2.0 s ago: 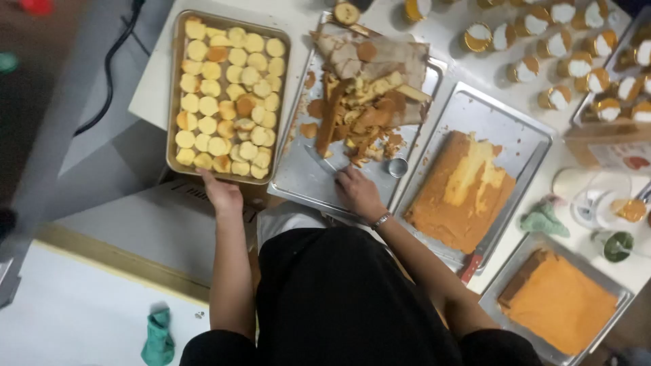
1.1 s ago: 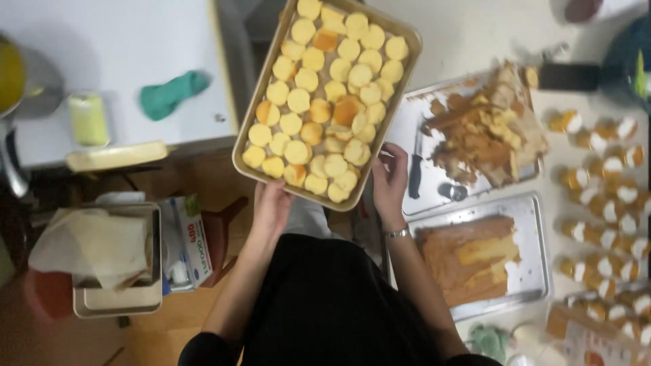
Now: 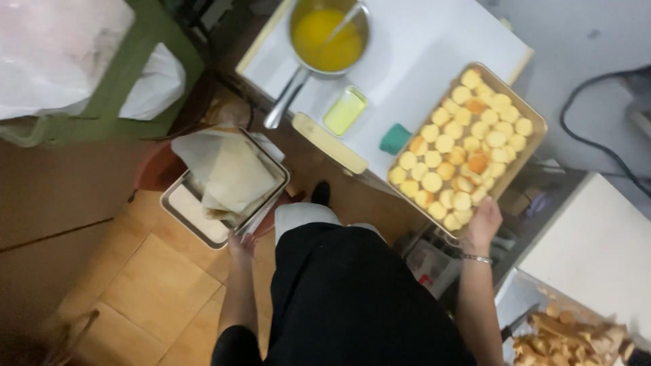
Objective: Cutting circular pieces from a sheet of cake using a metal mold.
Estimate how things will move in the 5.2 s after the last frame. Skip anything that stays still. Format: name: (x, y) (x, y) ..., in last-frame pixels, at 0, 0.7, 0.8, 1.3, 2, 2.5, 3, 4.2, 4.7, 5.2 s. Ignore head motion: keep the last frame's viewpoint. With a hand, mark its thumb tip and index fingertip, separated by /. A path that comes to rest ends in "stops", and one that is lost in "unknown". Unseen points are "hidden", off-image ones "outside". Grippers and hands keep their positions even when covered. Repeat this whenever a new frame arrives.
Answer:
gold baking tray of cake rounds: (467, 149) (477, 126) (481, 127) (476, 125) (392, 180) stops
stained white parchment sheet: (226, 171) (235, 137) (239, 146) (180, 205) (363, 224) (383, 210) (382, 138) (368, 126) (359, 109) (352, 111)
left hand: (227, 223)/(241, 224) (239, 181)/(226, 195) (236, 183)/(219, 193) (168, 187)/(167, 180) (434, 253)/(436, 247) (392, 161)/(387, 144) (331, 110)/(323, 109) (316, 130)/(308, 126) (321, 163)/(317, 159) (309, 151)/(294, 137)
right hand: (489, 196)/(478, 191) (505, 178)/(496, 171) (507, 177)/(500, 170) (503, 157)/(493, 153) (457, 177)/(460, 155) (425, 109)/(419, 101) (441, 138)/(440, 145) (425, 210)/(434, 192) (414, 189)/(415, 192) (419, 192)/(448, 171)

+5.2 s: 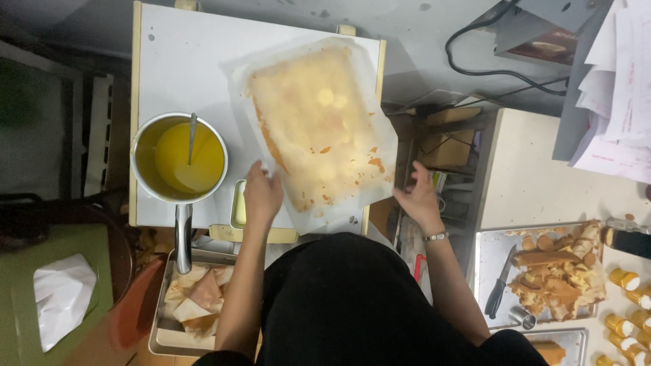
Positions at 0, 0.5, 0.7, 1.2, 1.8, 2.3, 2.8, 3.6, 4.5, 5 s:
gold baking tray of cake rounds: (313, 126) (313, 133) (316, 132) (298, 122) (268, 107) (281, 116) (238, 159) (238, 159) hidden hidden
stained white parchment sheet: (313, 130) (325, 134) (327, 132) (300, 119) (269, 102) (291, 115) (245, 159) (245, 159) hidden hidden
round metal cutter mold: (523, 317) (523, 317) (523, 317) (523, 317) (523, 317) (523, 317) (523, 317) (523, 317) (523, 317) outside
left hand: (281, 175)/(263, 165) (275, 152)/(273, 149) (278, 153)/(269, 150) (282, 160)/(277, 163) (226, 146)/(212, 160) (199, 124)/(191, 132) (144, 162)/(143, 160) (303, 222)/(294, 215) (557, 343)/(571, 341) (603, 347)/(609, 343)
right hand: (392, 192)/(412, 167) (385, 182)/(390, 173) (381, 180)/(381, 173) (369, 125)/(369, 118) (338, 148)/(339, 154) (343, 173)/(342, 175) (314, 186)/(311, 188) (521, 345)/(522, 339) outside outside

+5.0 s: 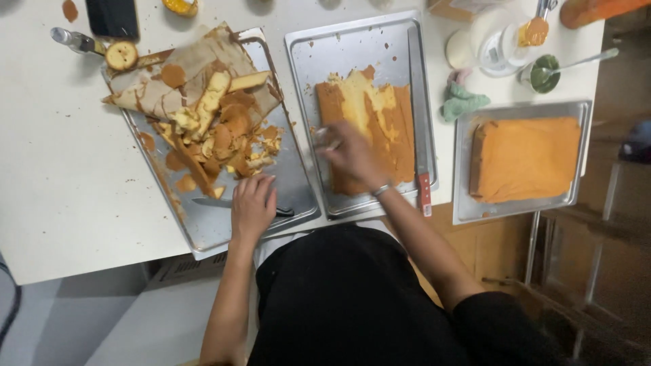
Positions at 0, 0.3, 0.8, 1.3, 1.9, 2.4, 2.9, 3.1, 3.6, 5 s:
round metal cutter mold: (323, 139) (369, 87) (361, 95) (358, 98) (357, 97) (368, 113) (382, 111) (390, 109) (390, 109) (339, 106)
yellow cake round: hidden hidden hidden hidden hidden (362, 95) (355, 98) (325, 83) hidden (308, 60)
left hand: (274, 192)/(272, 179) (312, 156)/(310, 145) (333, 124)/(333, 106) (337, 128)/(334, 108) (338, 130)/(335, 109) (369, 107)/(352, 73) (360, 111)/(354, 84) (339, 91)/(334, 67) (337, 63)/(341, 42) (260, 144)/(244, 131)
right hand: (318, 153)/(326, 127) (363, 92)/(370, 66) (362, 89)/(360, 61) (361, 90)/(354, 62) (355, 92)/(356, 74) (381, 95)/(369, 87) (400, 89)/(393, 83) (398, 94)/(400, 79) (390, 101)/(401, 78) (335, 104)/(342, 85)

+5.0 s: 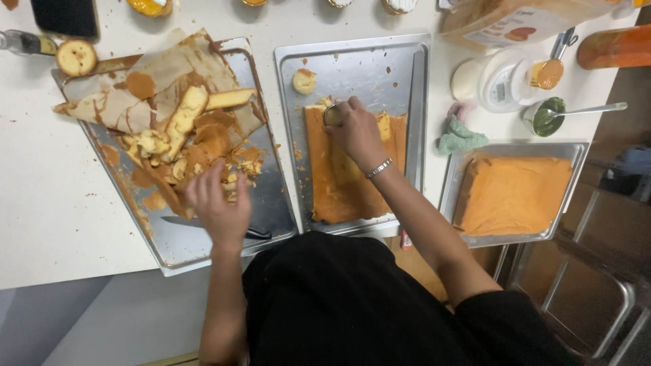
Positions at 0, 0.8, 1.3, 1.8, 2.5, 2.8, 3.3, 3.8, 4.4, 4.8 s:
round metal cutter mold: (334, 117) (346, 146) (311, 186) (349, 143) (314, 126) (312, 124) (313, 122) (315, 112) (303, 120) (313, 113)
yellow cake round: hidden (296, 163) (235, 183) (203, 199) (197, 212) (209, 208) (220, 193) (220, 170) (224, 162) (242, 129)
left hand: (242, 176)/(223, 163) (301, 175)/(294, 151) (229, 187)/(233, 167) (194, 203)/(199, 185) (187, 218)/(193, 198) (203, 210)/(209, 192) (215, 194)/(219, 176) (216, 172)/(219, 154) (222, 163)/(222, 147) (249, 137)/(238, 116)
right hand: (327, 130)/(336, 110) (358, 147)/(352, 137) (300, 180)/(299, 180) (352, 136)/(344, 132) (312, 141)/(312, 111) (308, 141)/(310, 109) (311, 138)/(310, 111) (305, 118)/(317, 103) (300, 134)/(302, 112) (306, 126)/(318, 109)

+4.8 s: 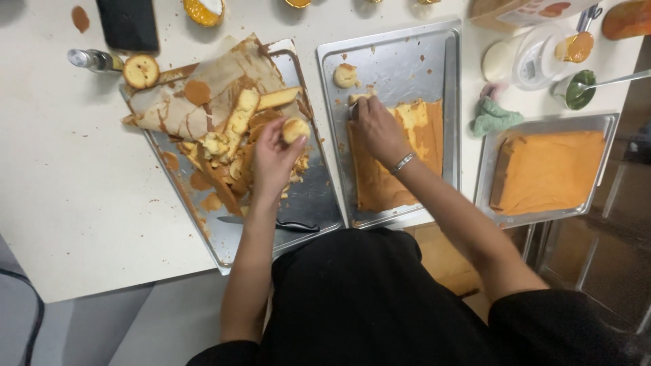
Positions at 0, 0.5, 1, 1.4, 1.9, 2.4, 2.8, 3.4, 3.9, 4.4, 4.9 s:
round metal cutter mold: (357, 110) (380, 116) (404, 116) (397, 117) (400, 68) (429, 64) (420, 99) (353, 134) (350, 136) (347, 133) (343, 131)
yellow cake round: (295, 130) (315, 101) (334, 72) stops
brown-topped cake round: hidden (374, 117) (400, 115) (395, 118) (394, 92) (394, 65) stops
left hand: (304, 137)/(290, 117) (365, 74)/(364, 56) (351, 100)/(359, 89) (379, 111)/(384, 103) (331, 123)/(349, 101) (349, 105)/(358, 100) (282, 152)/(282, 137) (301, 179)/(295, 165) (301, 182)/(297, 169) (318, 181)/(315, 168) (328, 130)/(331, 124)
right hand: (351, 123)/(362, 106) (392, 110)/(378, 109) (420, 105)/(402, 104) (411, 105)/(394, 109) (395, 72)/(405, 71) (430, 63)/(434, 64) (414, 110)/(424, 88) (349, 150)/(350, 120) (351, 150)/(348, 126) (346, 149)/(339, 120) (343, 146)/(344, 121)

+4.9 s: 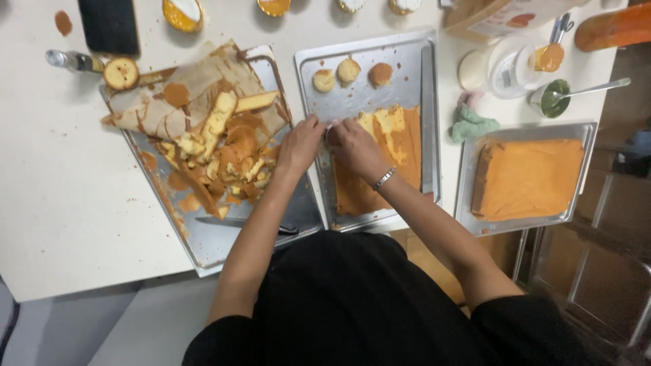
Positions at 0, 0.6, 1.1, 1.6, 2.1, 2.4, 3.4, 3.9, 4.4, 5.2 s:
round metal cutter mold: (333, 134) (331, 135) (289, 156) (328, 144) (368, 134) (375, 131) (353, 125) (378, 124) (394, 107) (372, 124)
brown-topped cake round: hidden (336, 136) (294, 157) (316, 145) (324, 135) (317, 109) (319, 104) stops
yellow cake round: hidden hidden hidden hidden hidden hidden hidden (351, 128) (351, 128) (348, 109)
left hand: (318, 133)/(321, 127) (318, 147)/(318, 135) (278, 168)/(274, 161) (291, 175)/(278, 150) (339, 145)/(325, 114) (327, 116)/(313, 93) (316, 145)/(301, 120) (334, 125)/(351, 109) (322, 144)/(319, 132) (354, 118)/(346, 99)
right hand: (332, 148)/(333, 124) (330, 152)/(337, 124) (290, 170)/(295, 138) (338, 147)/(325, 136) (384, 132)/(378, 122) (370, 144)/(375, 120) (345, 137)/(357, 114) (380, 127)/(384, 118) (396, 114)/(401, 106) (368, 138)/(374, 112)

